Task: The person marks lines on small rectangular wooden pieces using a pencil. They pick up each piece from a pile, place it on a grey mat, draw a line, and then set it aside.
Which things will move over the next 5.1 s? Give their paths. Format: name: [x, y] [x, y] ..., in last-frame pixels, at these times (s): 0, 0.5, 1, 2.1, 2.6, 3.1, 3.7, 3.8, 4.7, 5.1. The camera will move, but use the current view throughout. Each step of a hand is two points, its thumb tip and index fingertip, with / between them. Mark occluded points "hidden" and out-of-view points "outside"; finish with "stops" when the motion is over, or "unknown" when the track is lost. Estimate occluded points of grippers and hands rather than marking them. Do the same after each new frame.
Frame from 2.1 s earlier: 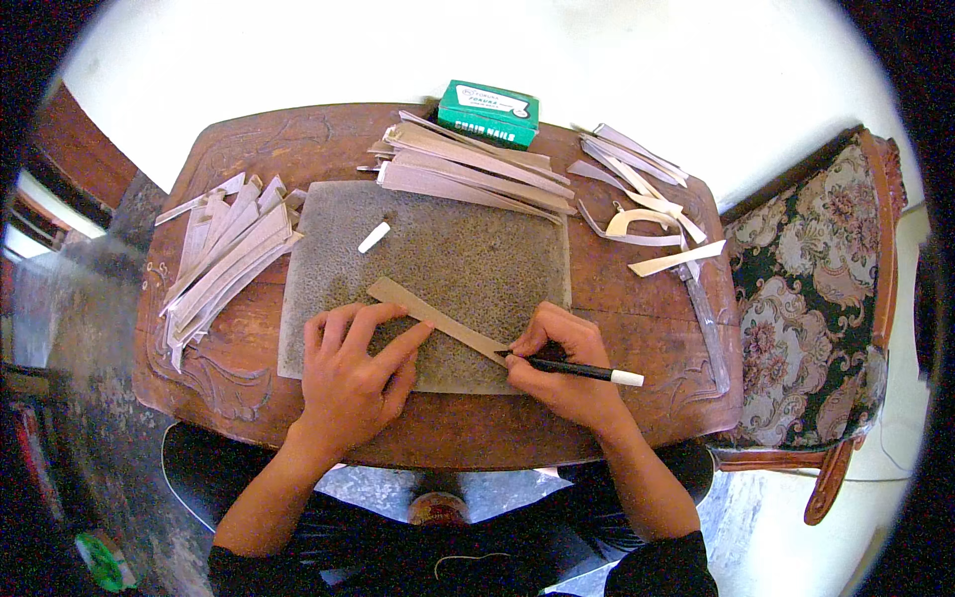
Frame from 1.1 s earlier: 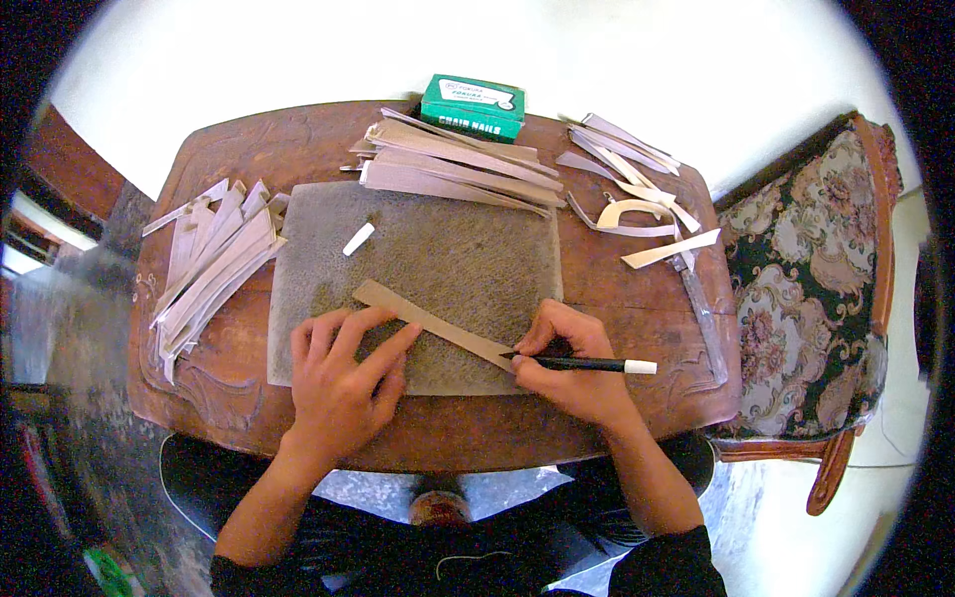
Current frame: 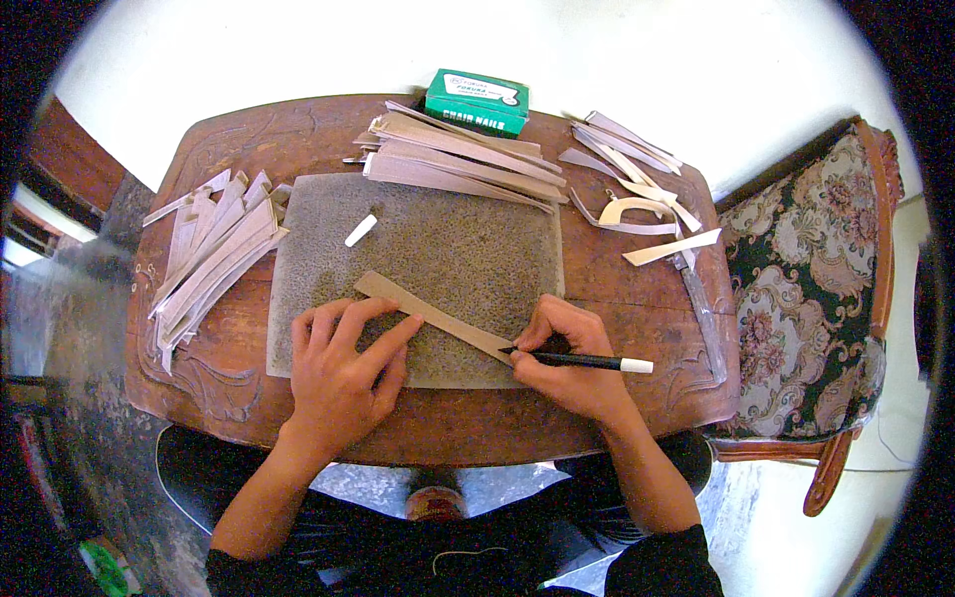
black pen with white end: [577, 360] [579, 358] [570, 354] [570, 357] [569, 358] [597, 368] [582, 350] [581, 350] [580, 354] [592, 352]
left hand: [394, 353]/[413, 321] [393, 351]/[410, 318] [421, 376]/[442, 333] [428, 382]/[449, 338] [430, 382]/[448, 338] [431, 381]/[450, 337] stops

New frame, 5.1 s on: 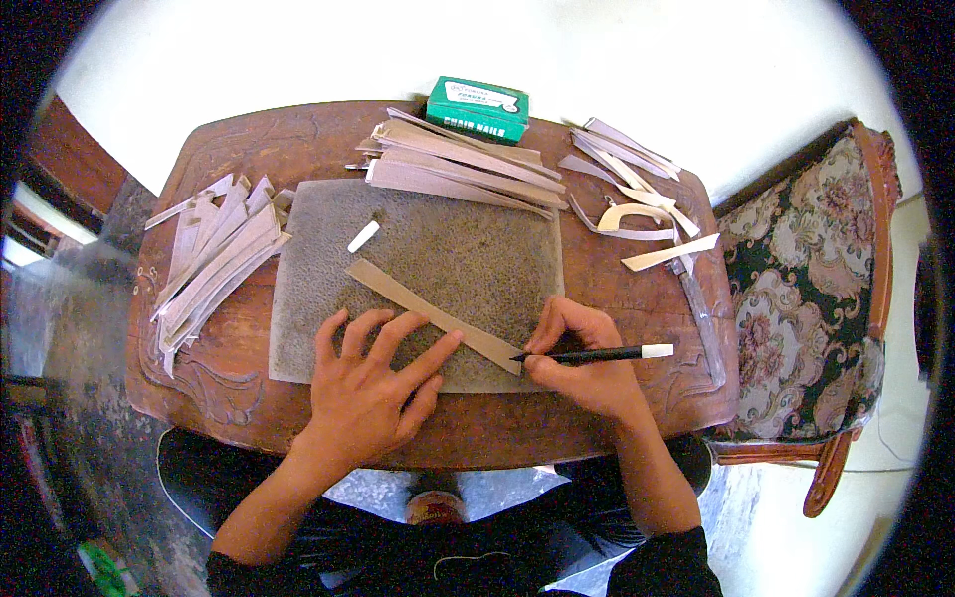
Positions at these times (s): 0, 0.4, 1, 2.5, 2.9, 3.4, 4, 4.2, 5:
black pen with white end: [592, 355] [591, 353] hidden [486, 309] [496, 329] stops
long tan strip: [433, 313] [434, 315] [432, 314] [434, 314] [423, 326] [431, 292] [453, 251] [459, 206] hidden
left hand: [429, 385]/[455, 337] [430, 386]/[453, 338] [430, 384]/[453, 338] [349, 302]/[345, 268] [348, 290]/[341, 268] [341, 291]/[338, 262] [369, 222]/[378, 195] [382, 165]/[391, 147] [455, 130]/[460, 107]

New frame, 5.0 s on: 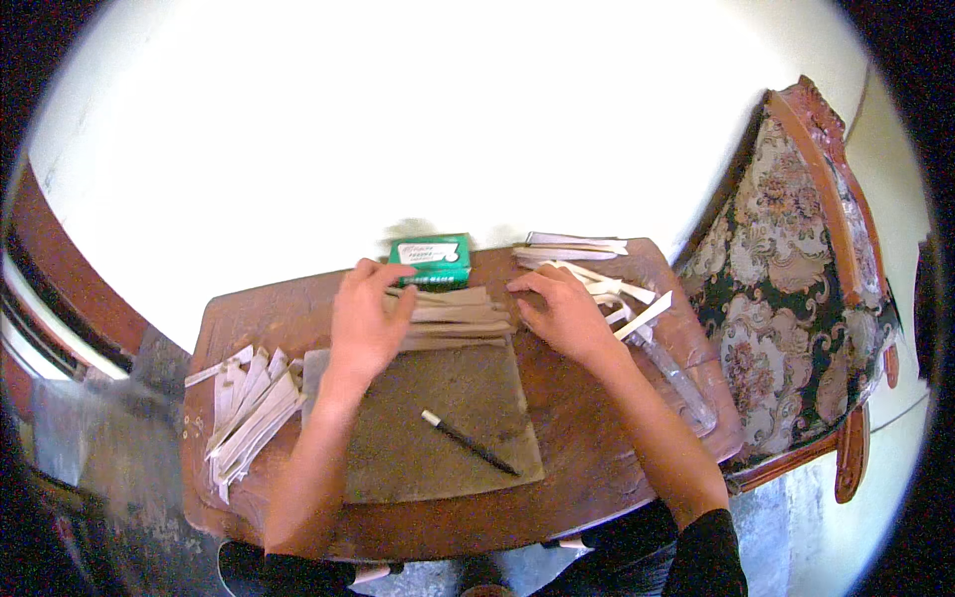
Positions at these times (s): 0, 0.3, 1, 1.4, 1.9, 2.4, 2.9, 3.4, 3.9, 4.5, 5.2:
black pen with white end: [469, 443] [469, 443] [469, 443] [469, 443] [469, 443] [469, 443] [462, 438] [471, 385] [448, 451] stops
tapered tan strip: [567, 254] [563, 253] [561, 260] [569, 256] [445, 447] [432, 478] [448, 476] [459, 472] [408, 463] [399, 460] [397, 460]
left hand: [410, 293]/[409, 272] [521, 263]/[522, 256] [518, 264]/[524, 248] [520, 270]/[527, 251] [387, 450]/[405, 423] [377, 481]/[394, 467] [386, 478]/[396, 464] [414, 476]/[411, 454] [399, 492]/[406, 463] stops
right hand: [526, 304]/[518, 287] [593, 275]/[590, 262] [595, 267]/[595, 256] [611, 265]/[605, 252] [507, 461]/[506, 445] [493, 499]/[494, 486] [490, 453]/[498, 434] [487, 414]/[490, 400] [423, 459]/[431, 445] [427, 458]/[437, 450] [421, 457]/[440, 446]

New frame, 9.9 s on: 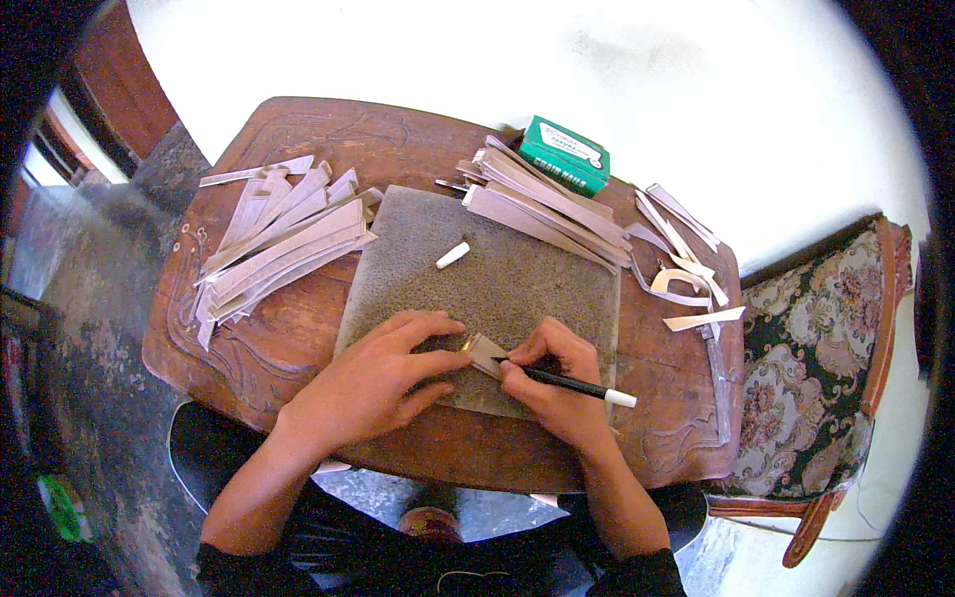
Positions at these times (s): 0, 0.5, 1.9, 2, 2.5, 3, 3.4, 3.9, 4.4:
black pen with white end: [566, 382] [579, 376] [571, 388] [570, 386] [591, 396] [581, 391] [582, 390] [582, 391] [591, 390]
tapered tan strip: [488, 360] [497, 363] [492, 362] [491, 362] [505, 368] [500, 364] [500, 365] [500, 364] [506, 368]
right hand: [502, 369]/[527, 363] [514, 366]/[536, 363] [512, 377]/[533, 371] [512, 376]/[533, 372] [528, 381]/[549, 380] stops

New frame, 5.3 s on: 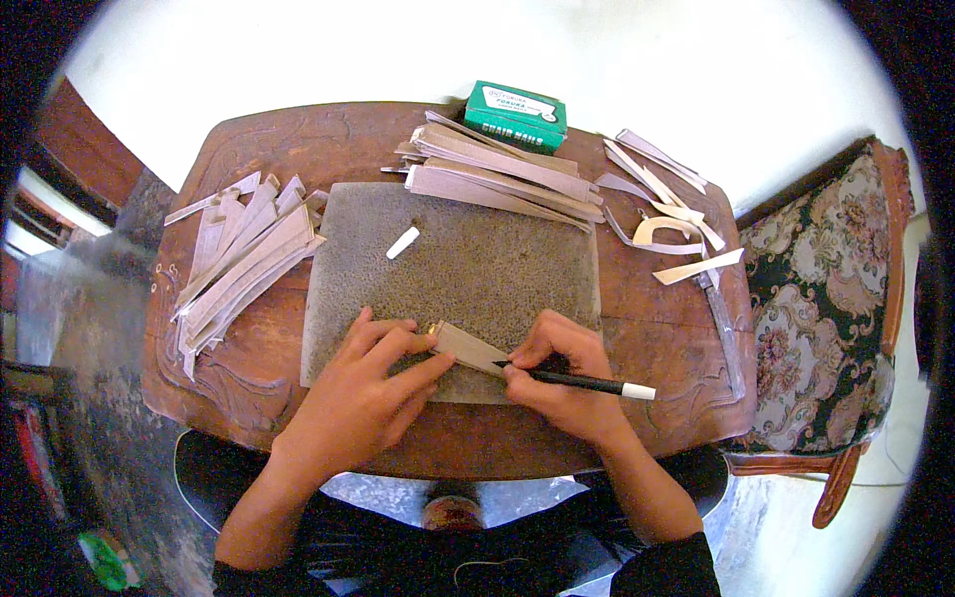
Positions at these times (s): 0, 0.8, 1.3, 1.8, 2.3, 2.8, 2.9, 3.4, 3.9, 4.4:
left hand: [425, 395]/[448, 361] [421, 394]/[449, 358] [423, 394]/[453, 360] [417, 394]/[452, 359] [421, 393]/[454, 360] [422, 392]/[455, 360] [423, 392]/[456, 360] [423, 392]/[456, 360] [422, 373]/[447, 352] [420, 377]/[442, 348]
right hand: [510, 373]/[528, 365] [506, 370]/[527, 364] [509, 367]/[531, 363] [519, 372]/[540, 367] [513, 374]/[536, 366] [513, 376]/[537, 365] [513, 375]/[537, 365] [514, 374]/[537, 364] [521, 371]/[545, 367] [524, 380]/[546, 374]

